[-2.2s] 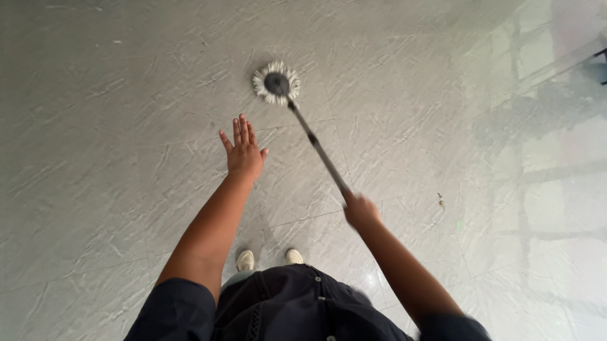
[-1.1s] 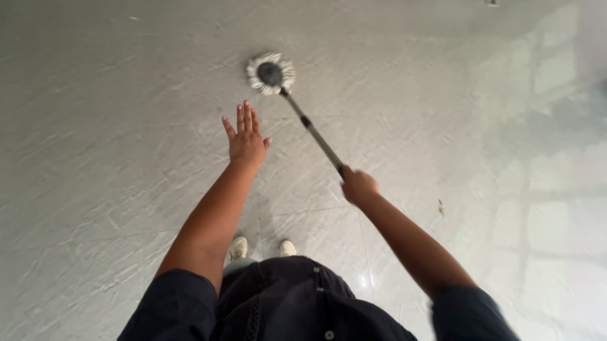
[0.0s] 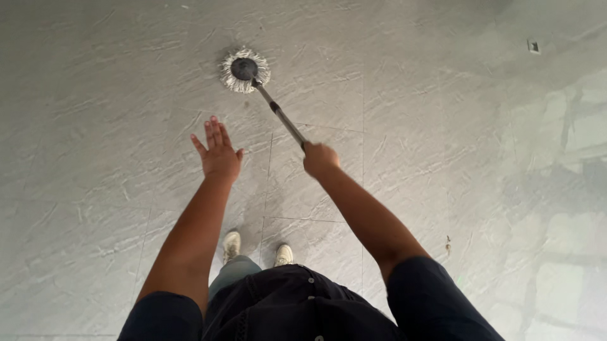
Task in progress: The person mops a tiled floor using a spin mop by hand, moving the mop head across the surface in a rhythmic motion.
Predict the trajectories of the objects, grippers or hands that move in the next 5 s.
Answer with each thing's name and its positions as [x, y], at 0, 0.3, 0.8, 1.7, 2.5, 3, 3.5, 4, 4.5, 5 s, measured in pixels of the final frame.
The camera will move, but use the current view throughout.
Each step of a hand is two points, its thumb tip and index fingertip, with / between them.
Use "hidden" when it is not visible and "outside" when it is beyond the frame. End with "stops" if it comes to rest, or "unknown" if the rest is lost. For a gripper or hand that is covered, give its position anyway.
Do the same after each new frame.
spin mop with metal handle: [275, 107] [296, 151] [249, 117] [232, 152] [255, 153] [222, 148] [222, 151] [188, 193] [213, 112] [187, 166]
left hand: [244, 149]/[221, 123] [243, 146]/[220, 121] [218, 121]/[194, 93] [218, 132]/[200, 104] [197, 131]/[174, 107] [199, 119]/[178, 88] [164, 141]/[146, 111] [159, 142]/[142, 112] [142, 146]/[121, 115] [165, 137]/[149, 107]
right hand: [311, 156]/[310, 147] [354, 222]/[355, 201] [287, 175]/[291, 160] [280, 243]/[289, 220] [306, 233]/[307, 211] [259, 215]/[267, 199] [250, 230]/[256, 212] [216, 300]/[230, 272] [235, 177]/[240, 165] [203, 271]/[222, 245]

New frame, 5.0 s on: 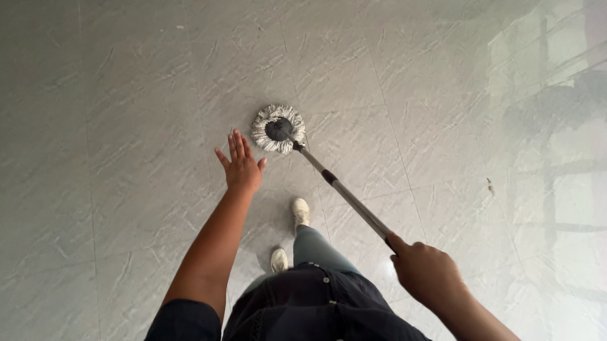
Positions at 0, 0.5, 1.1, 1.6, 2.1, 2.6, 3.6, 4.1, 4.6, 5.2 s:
spin mop with metal handle: [329, 176] [290, 64] [326, 163] [318, 170] [335, 164] [409, 250] outside [403, 203] [423, 215] [435, 191]
left hand: [265, 158]/[242, 135] [250, 119]/[226, 95] [273, 138]/[255, 113] [266, 170]/[247, 145] [357, 203]/[325, 164] outside [337, 232]/[332, 211] [334, 223]/[331, 218] [351, 199]/[340, 179] [361, 186]/[341, 165]
right hand: [393, 260]/[392, 234] [324, 106]/[326, 101] [390, 252]/[383, 224] [371, 238]/[367, 214] [388, 220]/[380, 203] [468, 321]/[461, 292] outside [433, 267]/[429, 249] [479, 305]/[476, 284] [494, 249]/[485, 231]

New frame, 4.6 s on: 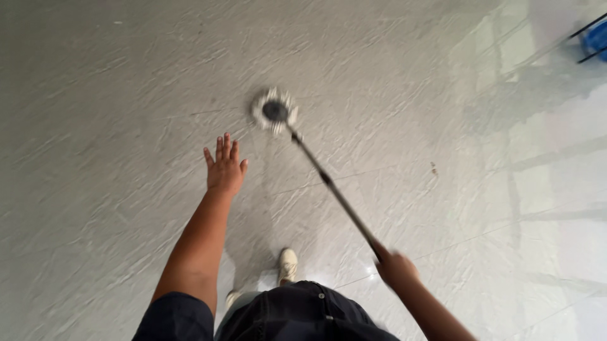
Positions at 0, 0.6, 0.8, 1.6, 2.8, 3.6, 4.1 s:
spin mop with metal handle: [325, 178] [321, 146] [292, 100] [318, 154] [307, 66] [270, 72] [244, 50]
left hand: [245, 161]/[234, 141] [254, 147]/[232, 126] [245, 143]/[221, 122] [207, 131]/[190, 111] [203, 93]/[177, 79] [198, 92]/[172, 79] [185, 88]/[157, 75]
right hand: [376, 261]/[376, 242] [376, 199]/[371, 184] [332, 143]/[328, 137] [412, 210]/[411, 194] [403, 62]/[394, 55] [353, 89]/[345, 80] [316, 59]/[311, 56]

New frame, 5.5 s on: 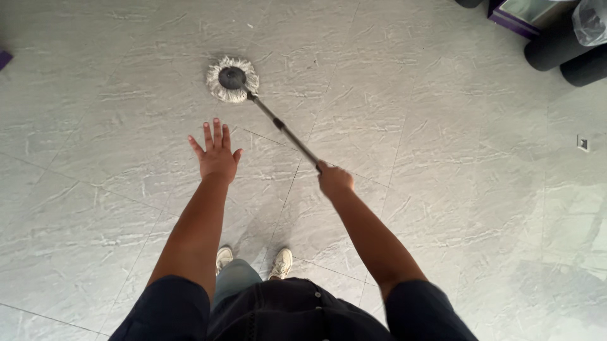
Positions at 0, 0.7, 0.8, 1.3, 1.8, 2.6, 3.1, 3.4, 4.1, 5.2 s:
spin mop with metal handle: [279, 124] [353, 209] [344, 195] [311, 136] [347, 198] [268, 20] outside outside outside outside
left hand: [241, 150]/[225, 125] [280, 147]/[268, 122] [274, 146]/[261, 121] [256, 149]/[242, 125] [281, 147]/[268, 123] [218, 62]/[201, 38] [216, 6]/outside outside outside outside
right hand: [321, 179]/[322, 166] [428, 310]/[427, 284] [407, 284]/[406, 262] [345, 201]/[348, 188] [426, 296]/[426, 274] [299, 72]/[302, 65] [292, 32]/[300, 29] outside outside outside

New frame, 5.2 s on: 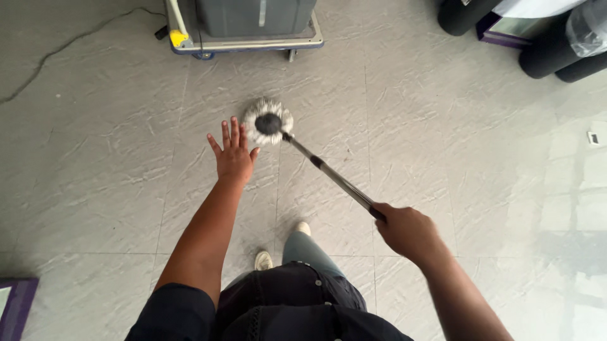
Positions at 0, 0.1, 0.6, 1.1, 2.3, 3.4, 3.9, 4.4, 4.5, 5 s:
spin mop with metal handle: [317, 162] [315, 159] [285, 104] [325, 159] [280, 151] [228, 160] [247, 142] [284, 207] [273, 195] [247, 131]
left hand: [258, 147]/[242, 124] [258, 146]/[240, 122] [250, 144]/[230, 123] [266, 135]/[248, 112] [223, 119]/[202, 96] [188, 150]/[165, 127] [200, 176]/[178, 154] [260, 195]/[242, 173] [252, 195]/[233, 173] [220, 185]/[194, 162]
right hand: [375, 218]/[373, 207] [374, 212]/[374, 204] [315, 157]/[315, 149] [398, 221]/[393, 207] [343, 213]/[341, 196] [272, 229]/[276, 210] [288, 202]/[289, 190] [337, 274]/[338, 260] [318, 258]/[319, 243] [279, 174]/[278, 166]

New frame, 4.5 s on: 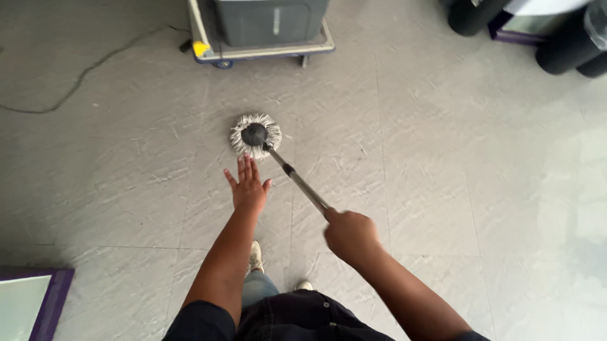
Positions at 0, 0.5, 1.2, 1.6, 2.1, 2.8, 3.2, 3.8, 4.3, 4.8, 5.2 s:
spin mop with metal handle: [288, 170] [264, 117] [291, 178] [258, 115] [271, 138] [253, 99] [250, 125] [248, 90] [245, 121] [250, 81] [263, 127]
left hand: [269, 180]/[251, 159] [240, 168]/[216, 146] [277, 186]/[258, 168] [266, 177]/[247, 157] [266, 158]/[246, 139] [234, 139]/[215, 118] [249, 141]/[235, 119] [230, 136]/[211, 115] [238, 132]/[221, 110] [228, 144]/[211, 123] [251, 135]/[238, 112]
right hand: [331, 228]/[332, 215] [294, 158]/[293, 151] [330, 221]/[331, 211] [284, 148]/[283, 146] [315, 182]/[320, 170] [284, 148]/[287, 141] [286, 180]/[293, 172] [275, 133]/[276, 130] [267, 177]/[277, 168] [269, 124]/[270, 123] [307, 187]/[306, 172]

